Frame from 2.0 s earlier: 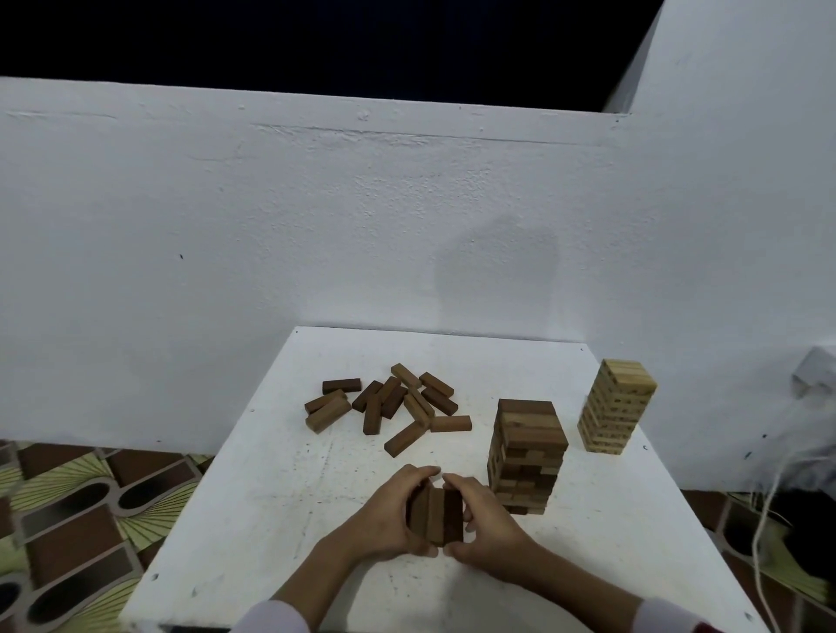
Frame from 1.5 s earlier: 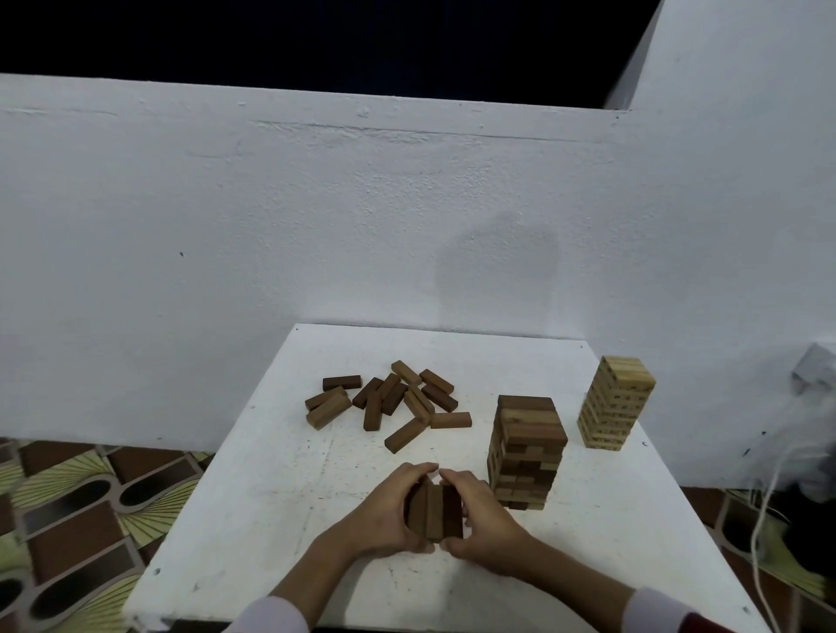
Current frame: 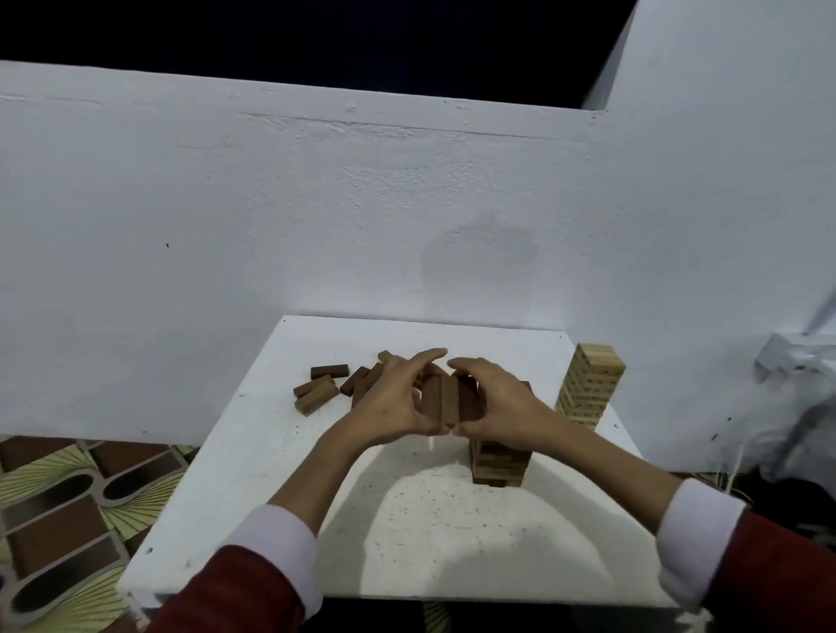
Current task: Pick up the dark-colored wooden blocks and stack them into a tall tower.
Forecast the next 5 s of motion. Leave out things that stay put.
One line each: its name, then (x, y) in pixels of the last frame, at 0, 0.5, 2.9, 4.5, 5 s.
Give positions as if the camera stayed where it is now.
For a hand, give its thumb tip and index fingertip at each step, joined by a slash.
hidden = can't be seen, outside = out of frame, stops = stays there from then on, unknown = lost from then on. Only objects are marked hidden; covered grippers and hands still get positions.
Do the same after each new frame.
first set of three dark wooden blocks: (449, 399) (508, 393) stops
left hand: (447, 431)/(447, 352) (513, 417)/(503, 341) unknown
right hand: (448, 426)/(444, 359) (512, 418)/(504, 351) (554, 368)/(521, 379) (552, 368)/(515, 374) (550, 372)/(502, 379)

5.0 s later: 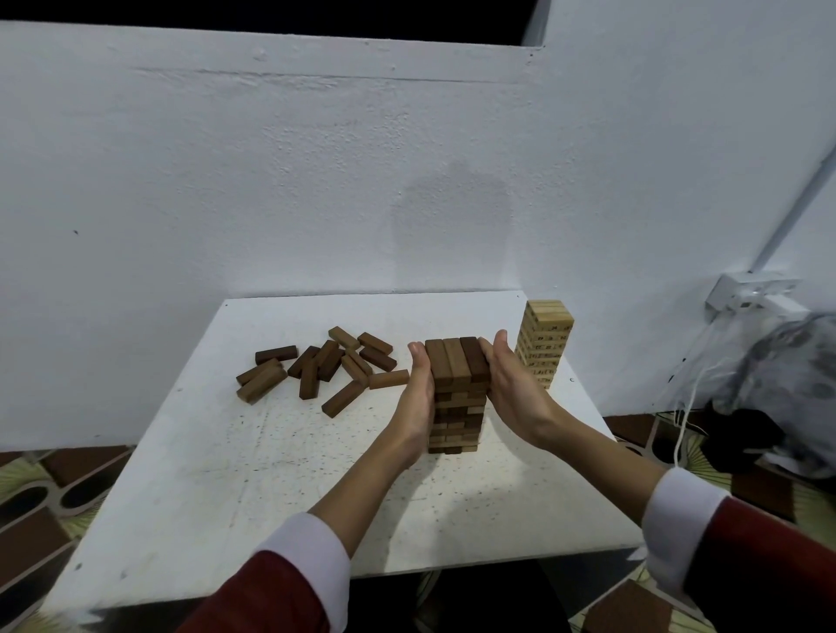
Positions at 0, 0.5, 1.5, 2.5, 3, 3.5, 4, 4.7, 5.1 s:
second set of three dark wooden blocks: hidden hidden hidden (345, 433) (361, 460) stops
right hand: (492, 334)/(444, 346) (491, 322)/(472, 326) (346, 428)/(333, 393) (377, 457)/(349, 436) (369, 482)/(369, 419) (365, 490)/(363, 423) (382, 467)/(369, 419) (382, 474)/(379, 428) (382, 477)/(378, 434)

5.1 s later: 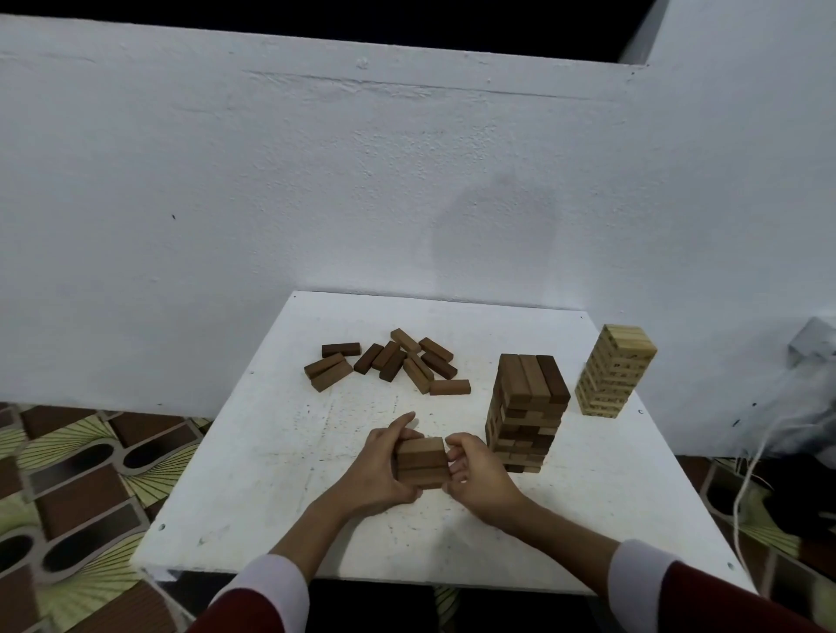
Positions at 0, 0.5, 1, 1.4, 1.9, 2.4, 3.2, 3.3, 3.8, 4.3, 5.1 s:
second set of three dark wooden blocks: (422, 461) (423, 460) (418, 455) (431, 376) (538, 358) (546, 366) stops
left hand: (420, 489)/(414, 410) (425, 491)/(414, 411) (422, 485)/(413, 405) (429, 409)/(422, 328) (529, 385)/(525, 303) (539, 391)/(531, 311) (543, 398)/(526, 313) (552, 402)/(524, 316) (542, 409)/(495, 342) (535, 407)/(493, 344) (520, 396)/(498, 343)
right hand: (443, 485)/(440, 442) (446, 484)/(441, 441) (441, 475)/(433, 434) (449, 399)/(446, 354) (549, 387)/(537, 323) (558, 394)/(543, 330) (545, 403)/(530, 333) (543, 403)/(535, 327) (556, 397)/(548, 352) (566, 354)/(546, 350) (557, 395)/(544, 351)

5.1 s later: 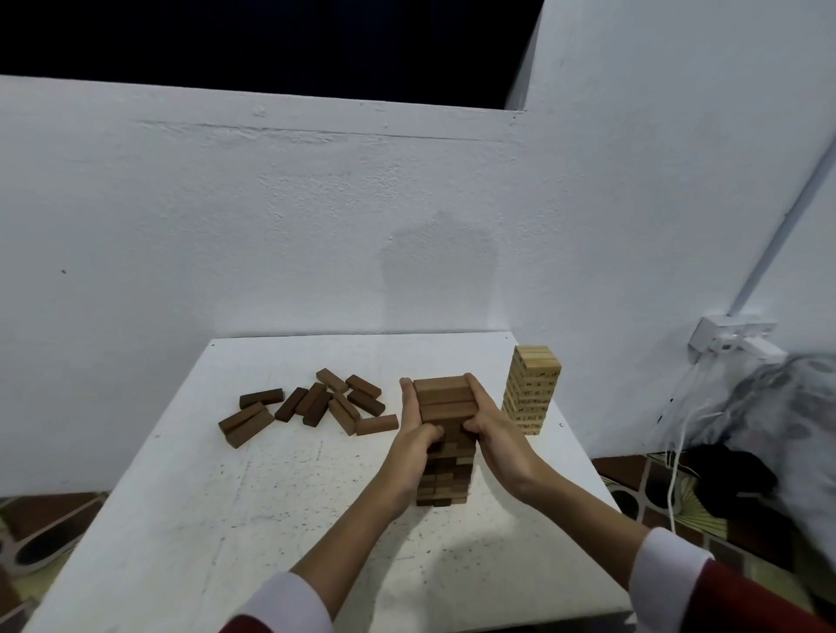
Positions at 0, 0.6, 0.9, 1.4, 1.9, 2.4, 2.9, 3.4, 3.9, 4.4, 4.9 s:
very dark brown wooden block: (261, 397) (261, 397) (261, 397) (261, 397) (261, 397) (261, 397) (257, 398) (265, 414) (265, 428) stops
brown wooden block: (240, 415) (240, 415) (240, 415) (240, 415) (240, 415) (240, 415) (230, 421) (239, 436) (253, 445) stops
medium brown wooden block: (332, 380) (332, 380) (332, 380) (332, 380) (332, 380) (332, 380) (332, 380) (332, 380) (326, 379) (312, 404) (311, 416)
reddish brown wooden block: (363, 385) (363, 385) (363, 385) (363, 385) (363, 385) (363, 385) (363, 385) (363, 385) (364, 387) (347, 418) (341, 430)
brown wooden block: (347, 406) (347, 406) (347, 406) (347, 406) (347, 406) (347, 406) (347, 406) (347, 406) (340, 418) (332, 432) (325, 447)
left hand: (433, 428)/(410, 377) (435, 439)/(410, 381) (435, 438)/(410, 380) (438, 431)/(411, 377) (434, 436)/(407, 378) (322, 436)/(322, 402) (306, 431)/(289, 394) (320, 443)/(316, 412) (379, 405)/(377, 377) (360, 437)/(365, 423) (319, 479)/(330, 457)
right hand: (466, 424)/(452, 381) (469, 437)/(442, 391) (465, 437)/(443, 388) (464, 430)/(458, 380) (470, 428)/(467, 375) (406, 386)/(391, 342) (316, 473)/(317, 432) (332, 483)/(324, 449) (342, 474)/(343, 433) (366, 505)/(352, 467) (359, 506)/(339, 462)

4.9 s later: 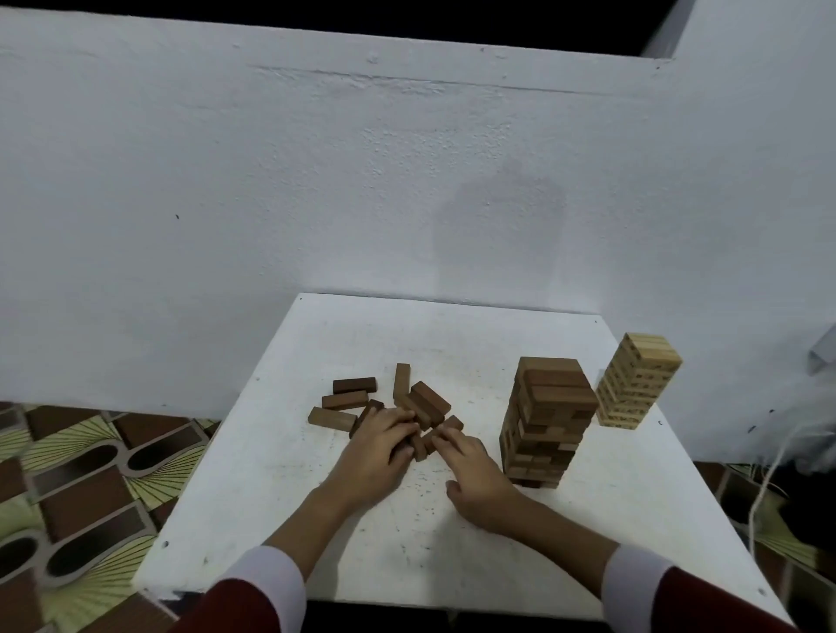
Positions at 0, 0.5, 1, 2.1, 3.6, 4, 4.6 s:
third set of three dark wooden blocks: (421, 441) (426, 458) (426, 458) (439, 490) (533, 366) (565, 370) (561, 375)
left hand: (410, 442)/(420, 422) (408, 451)/(415, 456) (397, 449)/(412, 427) (441, 526)/(439, 437) (528, 401)/(525, 303) (569, 400)/(553, 308) (568, 403)/(542, 313)
right hand: (448, 474)/(429, 428) (463, 498)/(442, 480) (467, 492)/(450, 449) (438, 519)/(444, 442) (537, 396)/(530, 318) (577, 399)/(566, 324) (571, 411)/(563, 326)

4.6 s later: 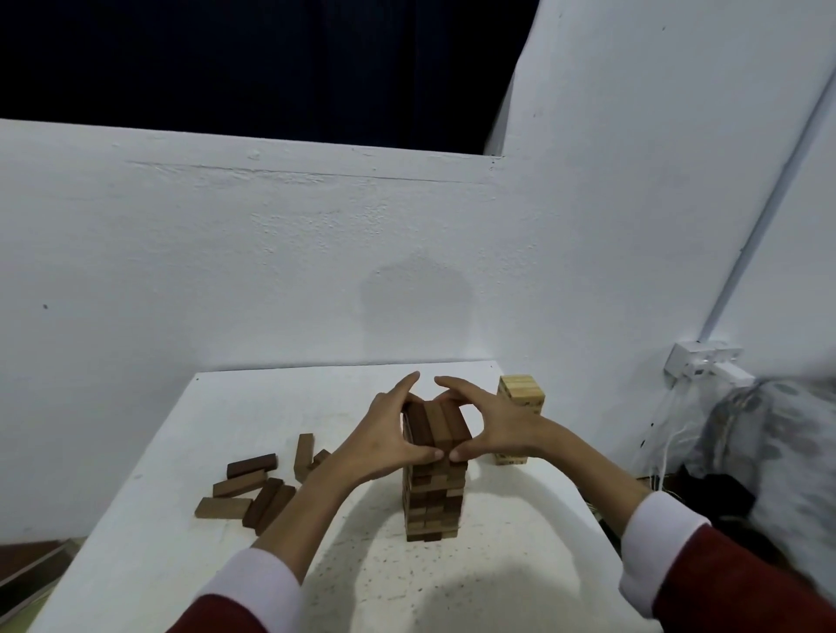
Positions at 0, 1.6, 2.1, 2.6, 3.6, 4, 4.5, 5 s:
fourth set of three dark wooden blocks: (259, 504) (259, 504) (259, 504) (259, 504) (259, 504) (259, 504) (255, 506) (297, 521)
right hand: (447, 456)/(436, 378) (474, 399)/(457, 392) (483, 395)/(450, 397) (479, 393)/(448, 398) (477, 369)/(461, 358) (400, 383)/(393, 349) (313, 499)/(292, 481) (339, 542)/(322, 518)

